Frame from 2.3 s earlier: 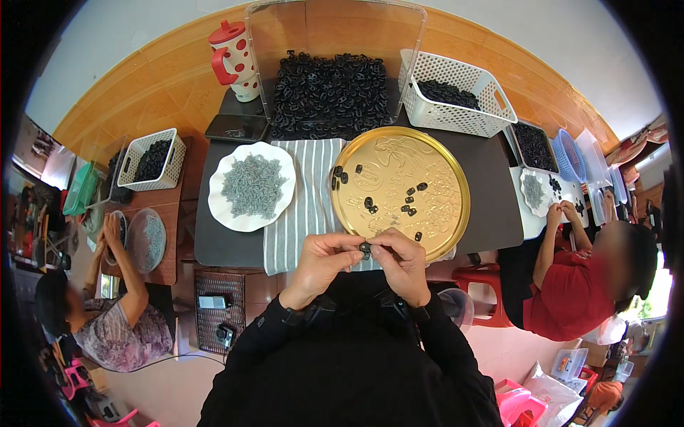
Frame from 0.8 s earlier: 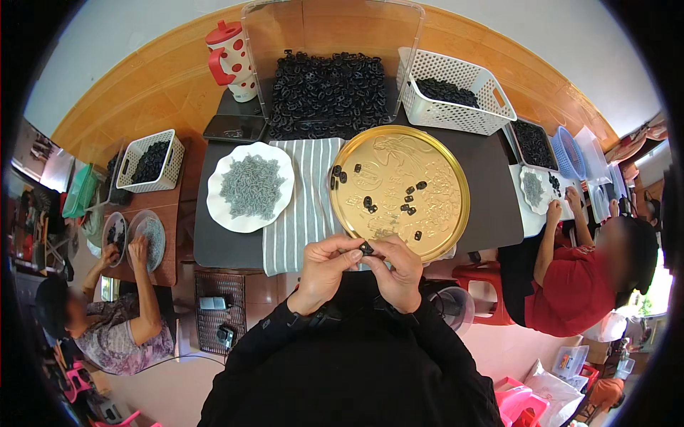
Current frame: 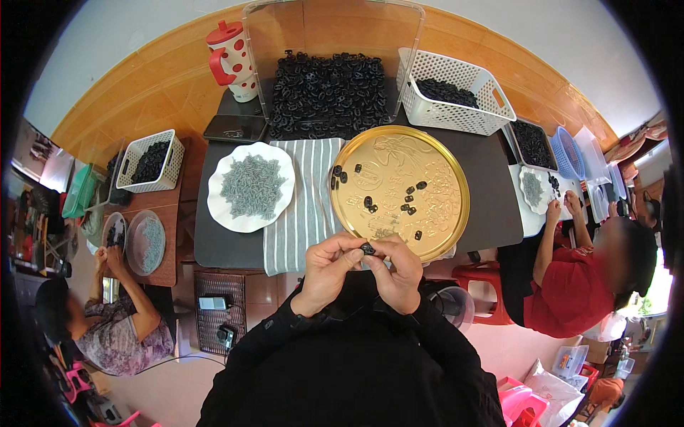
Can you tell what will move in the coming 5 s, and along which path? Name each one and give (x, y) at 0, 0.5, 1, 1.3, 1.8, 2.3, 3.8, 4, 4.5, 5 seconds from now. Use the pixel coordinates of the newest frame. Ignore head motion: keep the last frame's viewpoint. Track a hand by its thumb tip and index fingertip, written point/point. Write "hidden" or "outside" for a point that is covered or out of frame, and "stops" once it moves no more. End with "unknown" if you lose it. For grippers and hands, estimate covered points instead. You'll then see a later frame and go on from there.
black oval plastic clip half: (373, 208) (373, 208) (367, 211) (364, 213) hidden hidden hidden hidden (367, 255) (371, 258)
left hand: (359, 253)/(364, 241) (345, 248)/(349, 232) (341, 249)/(347, 239) (345, 250)/(350, 240) (346, 241)/(350, 232) (367, 254)/(372, 247) (359, 257)/(367, 251) unknown
right hand: (368, 256)/(373, 244) (445, 139)/(442, 129) (377, 206)/(371, 198) (370, 217)/(366, 208) (375, 223)/(377, 216) (377, 255)/(379, 251) (419, 241)/(412, 232) (421, 239)/(414, 231) (412, 247)/(409, 240) (404, 245)/(402, 245)

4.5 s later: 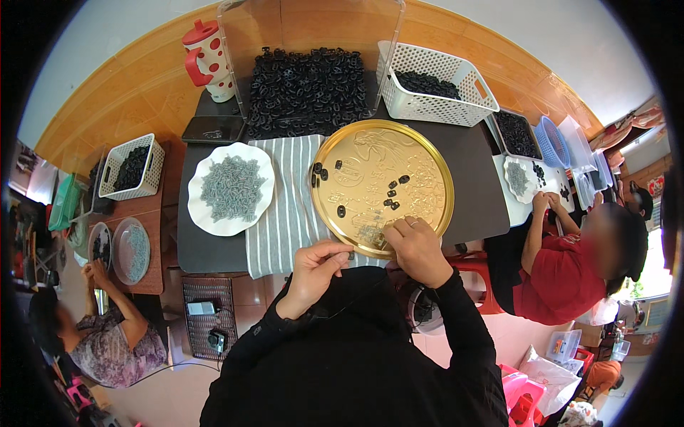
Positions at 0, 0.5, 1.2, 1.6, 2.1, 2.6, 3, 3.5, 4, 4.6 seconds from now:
black oval plastic clip half: (352, 252) (355, 255) (360, 261) (358, 261) (356, 264) (346, 257) (331, 254) (337, 253) (349, 254) (345, 252)
black oval plastic clip half: (341, 211) (341, 211) (341, 211) (341, 211) (341, 211) (341, 211) (341, 221) (342, 232) (348, 240) (343, 244)
left hand: (345, 255)/(353, 248) (349, 257)/(356, 242) (352, 262)/(358, 242) (351, 262)/(358, 243) (352, 263)/(358, 245) (342, 257)/(347, 238) (330, 254)/(334, 238) (335, 254)/(338, 231) (342, 255)/(346, 231) (340, 254)/(344, 233)
right hand: (397, 241)/(394, 235) (389, 240)/(387, 240) (364, 254)/(364, 254) (363, 252)/(364, 254) (362, 256)/(362, 257) (374, 216)/(372, 209) (351, 217)/(351, 210) (353, 233)/(348, 227) (357, 238)/(354, 233) (353, 243)/(350, 240)

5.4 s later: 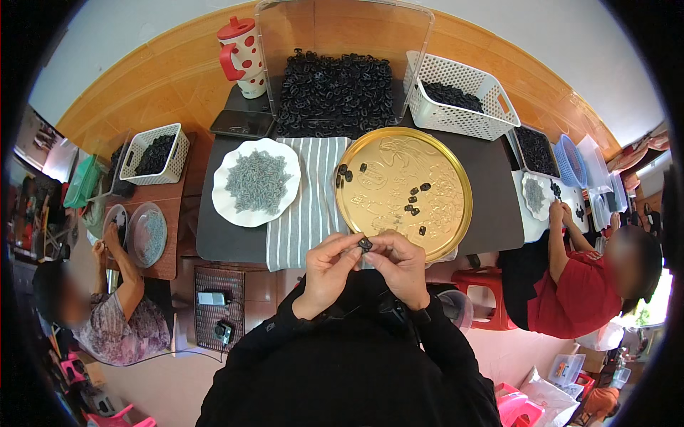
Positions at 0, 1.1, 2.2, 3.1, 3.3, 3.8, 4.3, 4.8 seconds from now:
black oval plastic clip half: (363, 168) (363, 168) hidden hidden (366, 187) hidden hidden hidden
black oval plastic clip half: (348, 176) (348, 176) (351, 177) (362, 213) stops
black oval plastic clip half: (342, 170) (342, 170) (344, 173) (355, 223) stops
black oval plastic clip half: (340, 181) (340, 181) (343, 183) (359, 234) stops
left hand: (358, 252)/(364, 235) (363, 258)/(366, 246) (343, 250)/(346, 236) (340, 251)/(344, 239) (341, 251)/(345, 240) (349, 252)/(352, 236) (373, 271)/(379, 262) (361, 255)/(368, 246)
right hand: (368, 254)/(369, 241) (372, 257)/(376, 250) (356, 185)/(349, 171) (371, 202)/(368, 198) (370, 191)/(370, 185) (379, 217)/(381, 216) (387, 266)/(385, 253) (414, 242)/(411, 236)

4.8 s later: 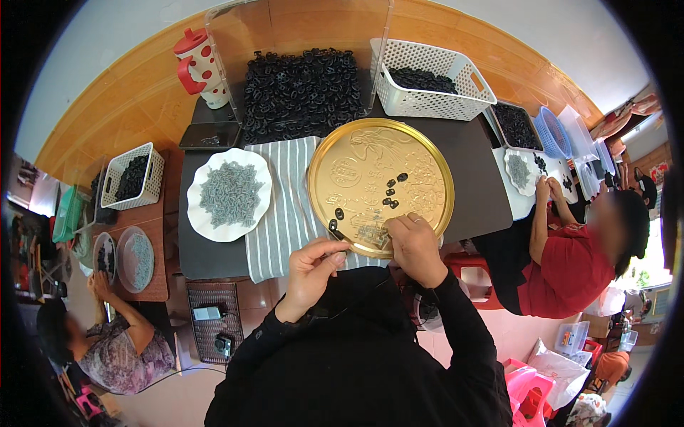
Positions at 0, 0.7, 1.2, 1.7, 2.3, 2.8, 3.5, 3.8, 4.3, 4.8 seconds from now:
black oval plastic clip half: hidden (338, 251) (344, 255) (342, 257) (337, 252) (333, 253) (316, 255) (313, 251) (334, 251) (336, 253)
black oval plastic clip half: (339, 213) (339, 213) (339, 213) (339, 213) (339, 213) (339, 213) (341, 214) (351, 209) (347, 235) hidden
left hand: (342, 256)/(348, 246) (338, 254)/(343, 243) (342, 255)/(345, 243) (341, 256)/(344, 245) (337, 252)/(341, 241) (330, 251)/(333, 243) (321, 253)/(322, 246) (321, 247)/(323, 236) (335, 247)/(337, 237) (334, 248)/(336, 238)
right hand: (396, 236)/(393, 230) (383, 239)/(380, 235) (356, 251)/(357, 249) (353, 252)/(354, 253) (413, 219)/(410, 214) (410, 215)/(409, 207) (349, 219)/(343, 211) (354, 214)/(353, 207) (354, 236)/(347, 229) unknown

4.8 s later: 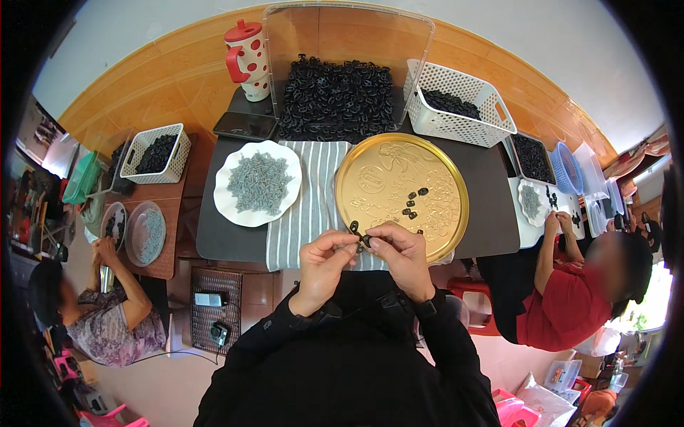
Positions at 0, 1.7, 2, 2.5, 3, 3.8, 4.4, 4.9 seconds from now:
black oval plastic clip half: (360, 248) (364, 254) (366, 257) (372, 258) (475, 107) hidden hidden hidden
black oval plastic clip half: hidden (365, 251) (368, 254) (373, 256) (476, 105) hidden hidden hidden
black oval plastic clip half: (423, 191) (423, 191) (423, 191) (423, 191) (423, 191) (425, 195) (352, 253) (339, 245)
left hand: (354, 248)/(358, 238) (359, 259)/(362, 243) (361, 261)/(364, 247) (366, 262)/(369, 250) (352, 253)/(356, 236) (344, 251)/(347, 239) (350, 254)/(356, 246) (326, 240)/(332, 229)

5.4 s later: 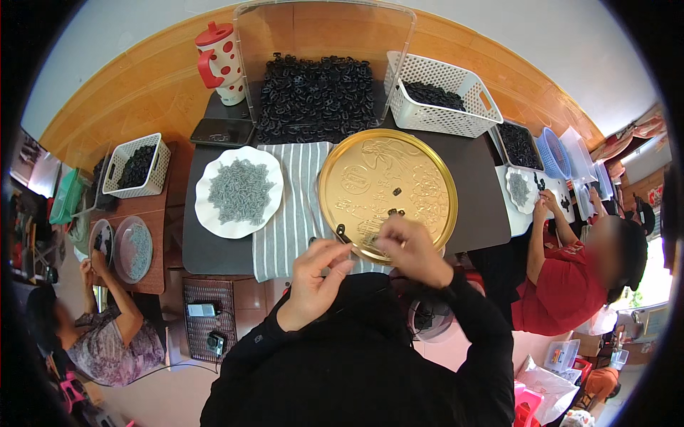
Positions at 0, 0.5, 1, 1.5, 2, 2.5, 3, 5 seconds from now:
black oval plastic clip half: (382, 230) (363, 268) (355, 263) (360, 258) (365, 252) (361, 251) (357, 253) (293, 248)
left hand: (347, 262)/(350, 248) (356, 267)/(360, 265) (351, 262)/(358, 250) (355, 257)/(361, 248) (359, 252)/(366, 242) (357, 251)/(361, 241) (354, 253)/(359, 242) (291, 248)/(292, 240)
right hand: (380, 244)/(384, 241) (413, 237)/(415, 234) (397, 241)/(397, 232) (388, 243)/(385, 240) (373, 244)/(370, 240) (368, 246)/(367, 245) (363, 247)/(363, 249) (324, 259)/(322, 255)

